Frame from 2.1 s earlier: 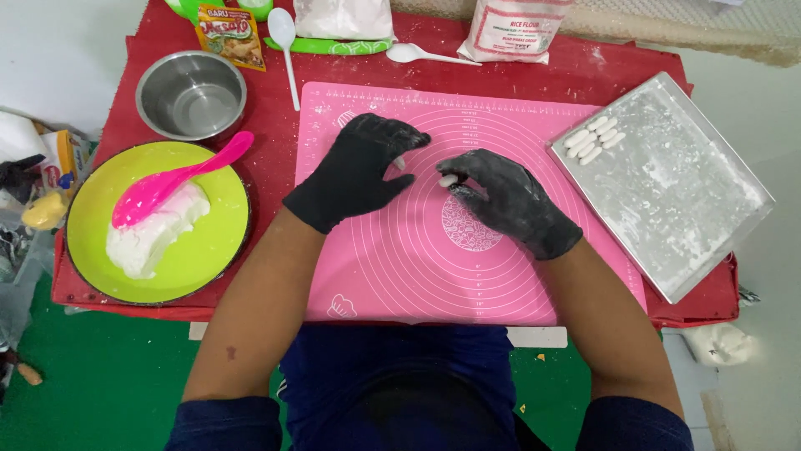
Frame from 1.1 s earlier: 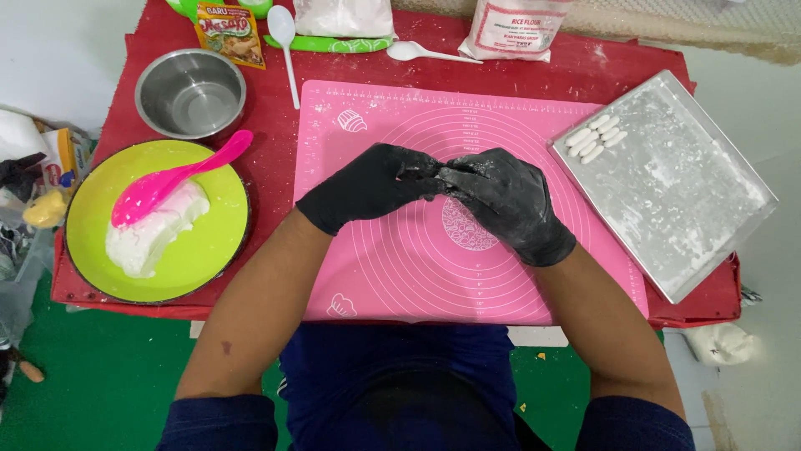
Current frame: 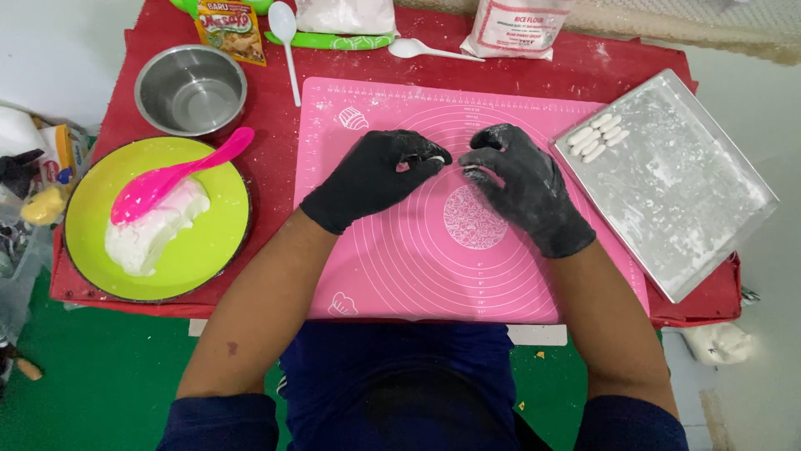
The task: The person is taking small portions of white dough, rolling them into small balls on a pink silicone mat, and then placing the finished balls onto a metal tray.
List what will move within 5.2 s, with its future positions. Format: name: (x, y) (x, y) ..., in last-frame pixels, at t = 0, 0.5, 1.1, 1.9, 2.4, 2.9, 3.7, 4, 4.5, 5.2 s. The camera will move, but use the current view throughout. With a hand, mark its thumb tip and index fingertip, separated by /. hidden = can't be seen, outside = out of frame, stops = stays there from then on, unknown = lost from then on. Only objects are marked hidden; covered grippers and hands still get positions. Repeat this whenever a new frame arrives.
small white dough piece: (437, 159) (433, 154) (443, 171) (446, 196) (430, 212) (430, 214) hidden hidden hidden (455, 226)
left hand: (442, 160)/(442, 158) (439, 157)/(443, 145) (445, 181)/(446, 169) (434, 143)/(436, 131) (427, 141)/(426, 132) (410, 131)/(403, 104) (409, 132)/(407, 105) stops
right hand: (467, 169)/(463, 158) (461, 192)/(461, 176) (443, 177)/(445, 154) (437, 205)/(438, 186) (457, 190)/(457, 176) (437, 205)/(427, 191) (433, 201)/(426, 190) (454, 182)/(451, 173) (457, 189)/(451, 177) (447, 231)/(443, 221)

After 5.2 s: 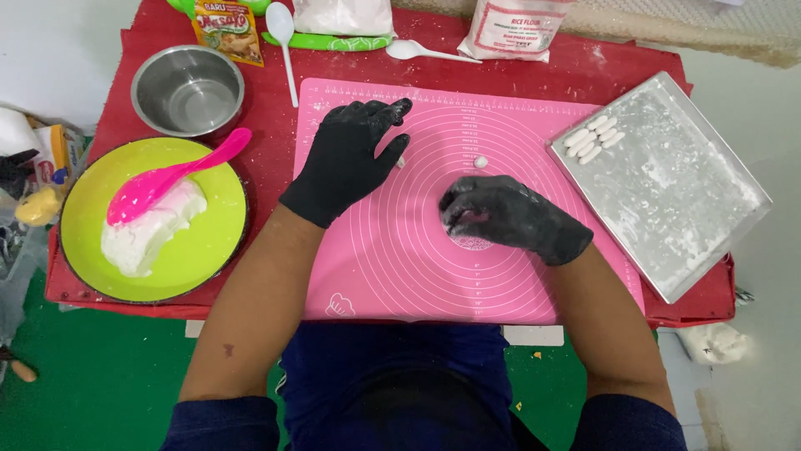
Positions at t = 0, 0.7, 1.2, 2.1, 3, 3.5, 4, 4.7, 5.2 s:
small white dough piece: (452, 228) (453, 233) (454, 236) (478, 241) (470, 218) (466, 206) (462, 208) (455, 211) (455, 211)
right hand: (444, 234)/(441, 223) (461, 227)/(461, 214) (448, 247)/(443, 232) (464, 246)/(463, 230) (483, 219)/(485, 207) (458, 215)/(456, 203) (458, 203)/(441, 197) (451, 215)/(440, 205) (449, 218)/(443, 205)

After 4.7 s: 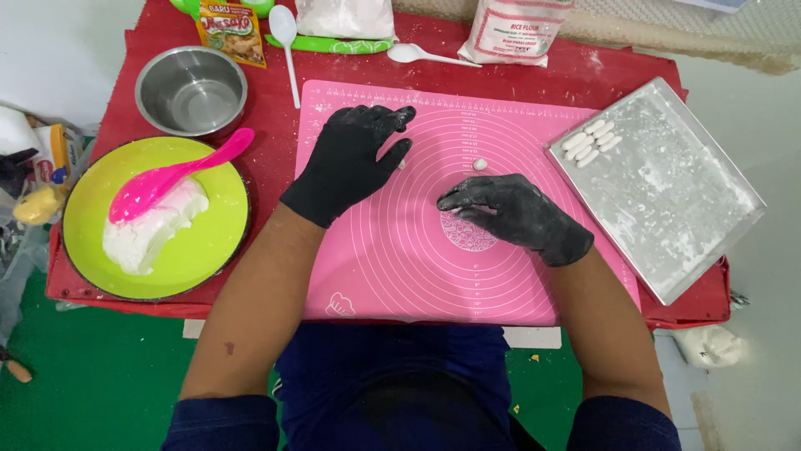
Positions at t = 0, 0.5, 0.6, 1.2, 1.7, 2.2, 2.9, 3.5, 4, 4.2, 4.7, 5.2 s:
small white dough piece: (456, 210) (456, 211) hidden hidden hidden hidden hidden hidden (453, 225) (451, 225) (435, 185) (456, 230)
left hand: (411, 143)/(406, 121) (412, 142)/(408, 121) (410, 141)/(408, 118) (382, 132)/(374, 102) (384, 137)/(375, 104) stops
right hand: (451, 215)/(440, 205) (450, 218)/(443, 205) (446, 227)/(440, 200) (424, 242)/(427, 183) (435, 272)/(440, 205) (419, 247)/(428, 174) (455, 308)/(452, 234) (405, 209)/(413, 135) (461, 313)/(464, 230) (454, 305)/(457, 223) (412, 213)/(423, 134) (471, 257)/(462, 224)

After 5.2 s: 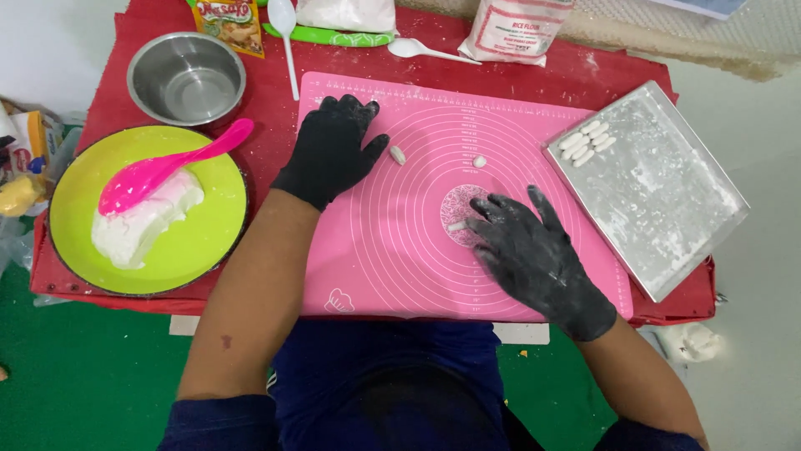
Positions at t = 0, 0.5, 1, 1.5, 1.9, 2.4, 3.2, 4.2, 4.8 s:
small white dough piece: (457, 227) (462, 217) (632, 143) (610, 151) stops
small white dough ball: (479, 160) (479, 160) (479, 160) (479, 160) (479, 160) (479, 160) (479, 160) (473, 151) (449, 192)
right hand: (471, 253)/(463, 221) (464, 231)/(454, 215) (627, 143)/(630, 133) (622, 158)/(618, 145) (626, 156)/(619, 143) (622, 153)/(618, 141) (641, 138)/(636, 134) (469, 154)/(463, 145) (439, 199)/(442, 183)

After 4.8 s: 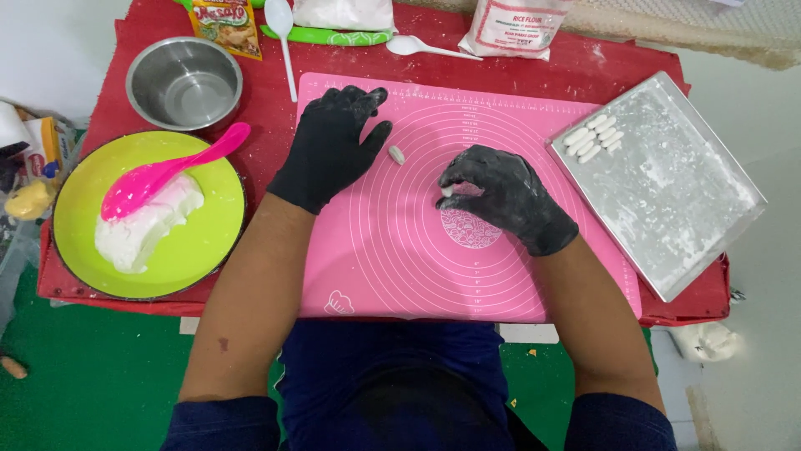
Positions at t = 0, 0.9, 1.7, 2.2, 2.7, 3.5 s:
small white dough ball: (447, 192) (419, 213) (426, 198) hidden hidden (436, 206)
left hand: (389, 124)/(384, 97) (393, 124)/(397, 96) (428, 198)/(428, 189) (430, 189)/(423, 183) (409, 128)/(411, 124) (403, 128)/(410, 119)
right hand: (437, 199)/(440, 182) (425, 211)/(409, 202) (423, 204)/(421, 187) (422, 196)/(421, 187) (434, 186)/(428, 177) (431, 218)/(422, 202)

